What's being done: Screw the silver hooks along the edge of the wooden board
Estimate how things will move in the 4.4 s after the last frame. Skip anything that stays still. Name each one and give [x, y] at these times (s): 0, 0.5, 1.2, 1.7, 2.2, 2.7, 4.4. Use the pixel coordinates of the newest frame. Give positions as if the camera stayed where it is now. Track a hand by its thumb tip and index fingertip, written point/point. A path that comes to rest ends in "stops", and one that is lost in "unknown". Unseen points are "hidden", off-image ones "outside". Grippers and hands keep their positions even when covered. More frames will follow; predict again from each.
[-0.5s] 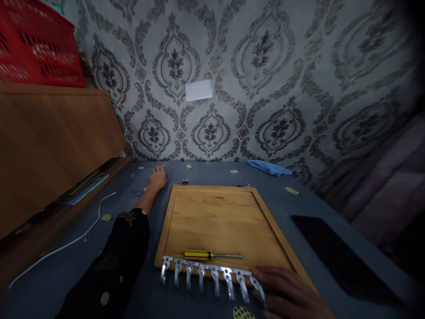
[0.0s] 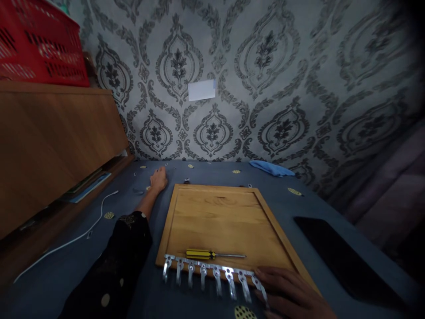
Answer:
left hand: [169, 177]/[166, 172] [171, 177]/[169, 173] [170, 178]/[168, 173] [166, 189]/[165, 183] [156, 197]/[156, 189] [156, 195]/[156, 188] [137, 227]/[153, 216]

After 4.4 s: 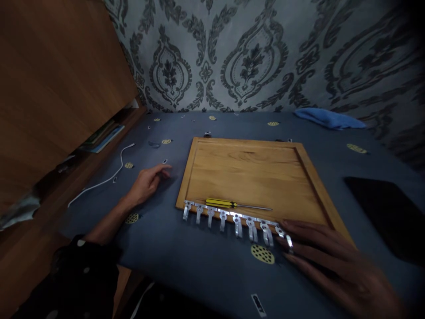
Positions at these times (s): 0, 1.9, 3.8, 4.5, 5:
left hand: [157, 177]/[172, 168] [161, 217]/[170, 214] unknown
right hand: [294, 255]/[278, 246] [291, 255]/[273, 239] [286, 255]/[277, 243] [287, 258]/[275, 241] [290, 258]/[280, 244]

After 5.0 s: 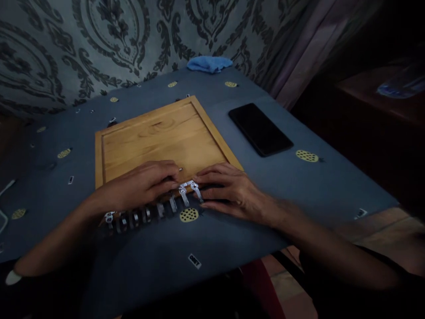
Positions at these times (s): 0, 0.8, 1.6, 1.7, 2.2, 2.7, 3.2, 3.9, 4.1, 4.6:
yellow and black screwdriver: [180, 169] [180, 169] [180, 169] [180, 169] [180, 169] [180, 169] [154, 186] [145, 176] [137, 165] [158, 148]
left hand: [182, 182]/[175, 190] [197, 181]/[188, 190] [197, 182]/[190, 190] [197, 182]/[189, 190] [197, 183]/[189, 189] [179, 176]/[171, 181] [149, 192]/[143, 190] [131, 177]/[125, 177] [133, 157]/[115, 151] [164, 143]/[159, 135]

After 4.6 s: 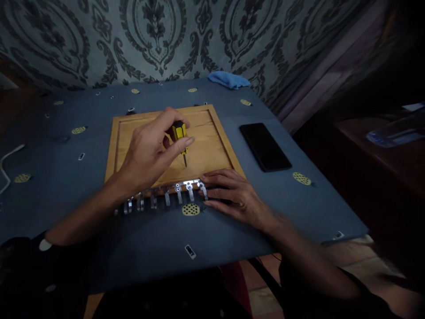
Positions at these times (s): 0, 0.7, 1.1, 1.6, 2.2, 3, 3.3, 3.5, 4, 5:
yellow and black screwdriver: [182, 142] [193, 154] [195, 155] [195, 155] [197, 157] [199, 159] [207, 156] [217, 153] [210, 154] [209, 158]
left hand: [191, 138]/[188, 131] [205, 155]/[204, 149] [205, 157]/[206, 151] [206, 156]/[209, 150] [209, 159]/[211, 154] [211, 160]/[212, 153] [212, 157]/[220, 144] [217, 157]/[224, 147] [215, 153]/[226, 143] [208, 163]/[229, 146]

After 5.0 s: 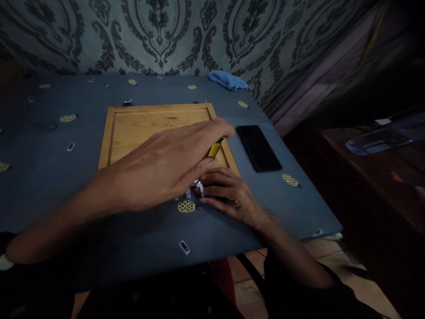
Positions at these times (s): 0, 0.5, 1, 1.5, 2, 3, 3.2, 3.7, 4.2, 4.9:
left hand: [211, 159]/[233, 143] [219, 157]/[229, 146] [218, 154]/[231, 141] [219, 158]/[228, 145] [222, 161]/[225, 149] [220, 157]/[232, 146] [220, 154]/[234, 144] [219, 155]/[230, 143] [217, 155]/[228, 143] [217, 153]/[234, 138]

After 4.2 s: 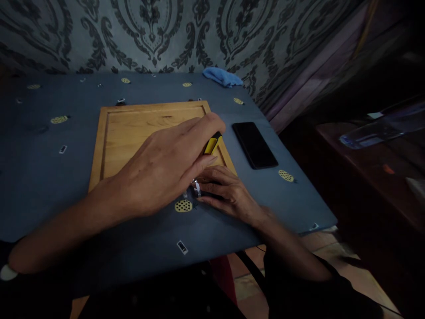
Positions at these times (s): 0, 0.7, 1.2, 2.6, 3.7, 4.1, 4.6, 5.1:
left hand: [211, 154]/[222, 141] [210, 152]/[228, 136] [210, 146]/[223, 128] [209, 152]/[229, 134] [212, 155]/[226, 139] [204, 153]/[224, 139] [203, 153]/[223, 139] [216, 159]/[227, 146]

